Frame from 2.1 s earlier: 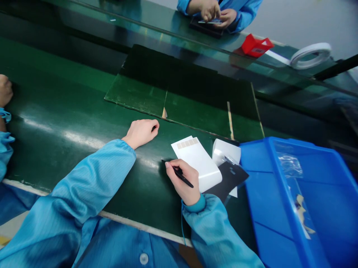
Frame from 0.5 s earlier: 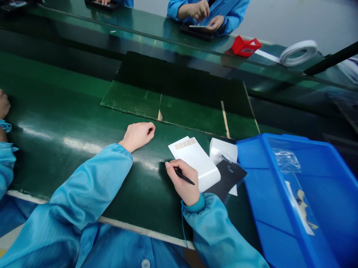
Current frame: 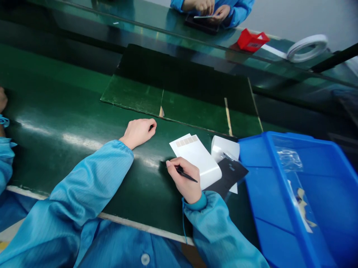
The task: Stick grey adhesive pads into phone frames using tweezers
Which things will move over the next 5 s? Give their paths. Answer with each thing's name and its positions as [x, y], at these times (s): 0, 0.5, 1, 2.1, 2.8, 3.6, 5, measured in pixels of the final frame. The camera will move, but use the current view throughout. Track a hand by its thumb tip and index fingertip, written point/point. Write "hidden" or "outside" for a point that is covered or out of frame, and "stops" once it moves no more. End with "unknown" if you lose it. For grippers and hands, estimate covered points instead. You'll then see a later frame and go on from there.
black tweezers: [183, 173] [181, 174] [181, 172] [183, 173] [180, 172] [183, 180] [223, 150]
white sheet of grey adhesive pads: [197, 159] [197, 159] [197, 159] [197, 159] [197, 159] [197, 159] [186, 166]
left hand: [153, 128]/[154, 129] [153, 129]/[153, 129] [153, 128]/[154, 129] [153, 128]/[154, 129] [153, 129]/[154, 129] [153, 128]/[153, 128] [176, 156]/[180, 142]
right hand: [168, 163]/[169, 170] [167, 163]/[168, 169] [167, 163]/[168, 168] [168, 163]/[170, 169] [166, 163]/[168, 168] [172, 170]/[170, 167] [208, 142]/[207, 142]

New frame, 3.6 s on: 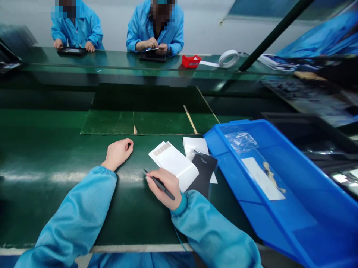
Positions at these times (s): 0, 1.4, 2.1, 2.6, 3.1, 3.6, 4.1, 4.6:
black tweezers: [160, 185] [184, 149] [168, 150] [168, 150] [169, 150] [168, 150] [175, 152] [175, 154]
white sheet of grey adhesive pads: [175, 164] [168, 172] stops
left hand: [131, 146]/[132, 146] [156, 165]/[156, 151] [157, 165]/[155, 150] [157, 166]/[155, 150] [157, 165]/[155, 151] [157, 165]/[154, 150] [155, 159]/[153, 150] [149, 154]/[150, 155]
right hand: [150, 178]/[147, 176] [171, 146]/[173, 146] [160, 151]/[161, 149] [160, 150]/[161, 149] [161, 150]/[162, 149] [160, 150]/[162, 148] [166, 151]/[167, 150] [165, 155]/[165, 152]

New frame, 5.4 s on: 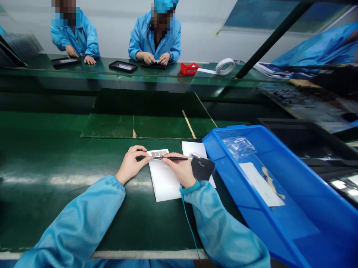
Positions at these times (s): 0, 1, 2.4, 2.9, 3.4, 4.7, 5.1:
black tweezers: [172, 159] [179, 152] [183, 151] [185, 150] [184, 150] [145, 164] [145, 167]
white sheet of grey adhesive pads: [164, 176] [165, 176] [164, 166] stops
black tray with phone frame: [153, 65] [153, 65] [153, 65] [142, 107] [117, 207] [119, 194] [117, 191]
small grey adhesive pad: hidden [159, 153] [163, 150] [165, 148] [165, 148] [125, 171] [124, 174]
left hand: [149, 158]/[149, 158] [153, 167]/[151, 158] [137, 112]/[131, 112] [119, 105]/[119, 107] [114, 153]/[114, 147] [117, 165]/[120, 161] [118, 168]/[120, 161]
right hand: [162, 159]/[163, 156] [171, 151]/[171, 151] [176, 149]/[173, 148] [178, 149]/[175, 147] [178, 148]/[178, 145] [133, 165]/[139, 164] [132, 168]/[138, 168]

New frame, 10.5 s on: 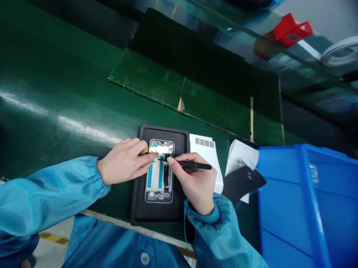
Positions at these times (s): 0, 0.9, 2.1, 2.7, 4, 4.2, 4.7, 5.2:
black tweezers: [190, 164] [193, 164] [194, 161] [186, 161] [215, 153] [215, 152] [271, 155] [228, 168]
black tray with phone frame: [160, 175] [163, 180] [211, 219] [241, 250] [65, 169] hidden hidden hidden
left hand: [151, 162]/[153, 156] [149, 163]/[154, 157] [148, 167]/[158, 155] [146, 168]/[152, 162] [64, 110]/[60, 104] [150, 128]/[145, 129] [168, 127]/[163, 131] [164, 129]/[163, 135]
right hand: [170, 158]/[176, 160] [173, 158]/[180, 159] [177, 156]/[181, 156] [173, 160]/[175, 159] [208, 146]/[203, 143] [211, 146]/[204, 142] [268, 143]/[242, 143] [223, 159]/[211, 168]

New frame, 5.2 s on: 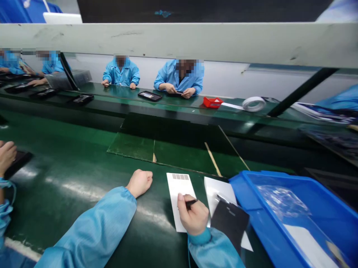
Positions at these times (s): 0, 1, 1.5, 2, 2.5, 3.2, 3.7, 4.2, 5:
black tweezers: [189, 203] [184, 195] [186, 195] [187, 199] [216, 194] [197, 233] [205, 192] [207, 194] [194, 191]
white sheet of grey adhesive pads: [180, 198] [180, 198] [180, 198] [180, 198] [180, 198] [180, 198] [188, 220] stops
black tray with phone frame: [181, 102] [181, 102] [181, 102] [175, 140] [138, 173] [145, 231] stops
left hand: [148, 179]/[147, 184] [158, 174]/[157, 174] [155, 172]/[154, 175] [162, 142]/[160, 143] [130, 156]/[130, 154] [167, 187]/[170, 180] [180, 212]/[177, 192] stops
right hand: [181, 195]/[181, 206] [178, 195]/[176, 188] [180, 191]/[178, 186] [183, 193]/[178, 186] [209, 186]/[204, 179] [195, 226]/[187, 217] [190, 188]/[195, 187] [190, 186]/[192, 187] [182, 189]/[186, 188]

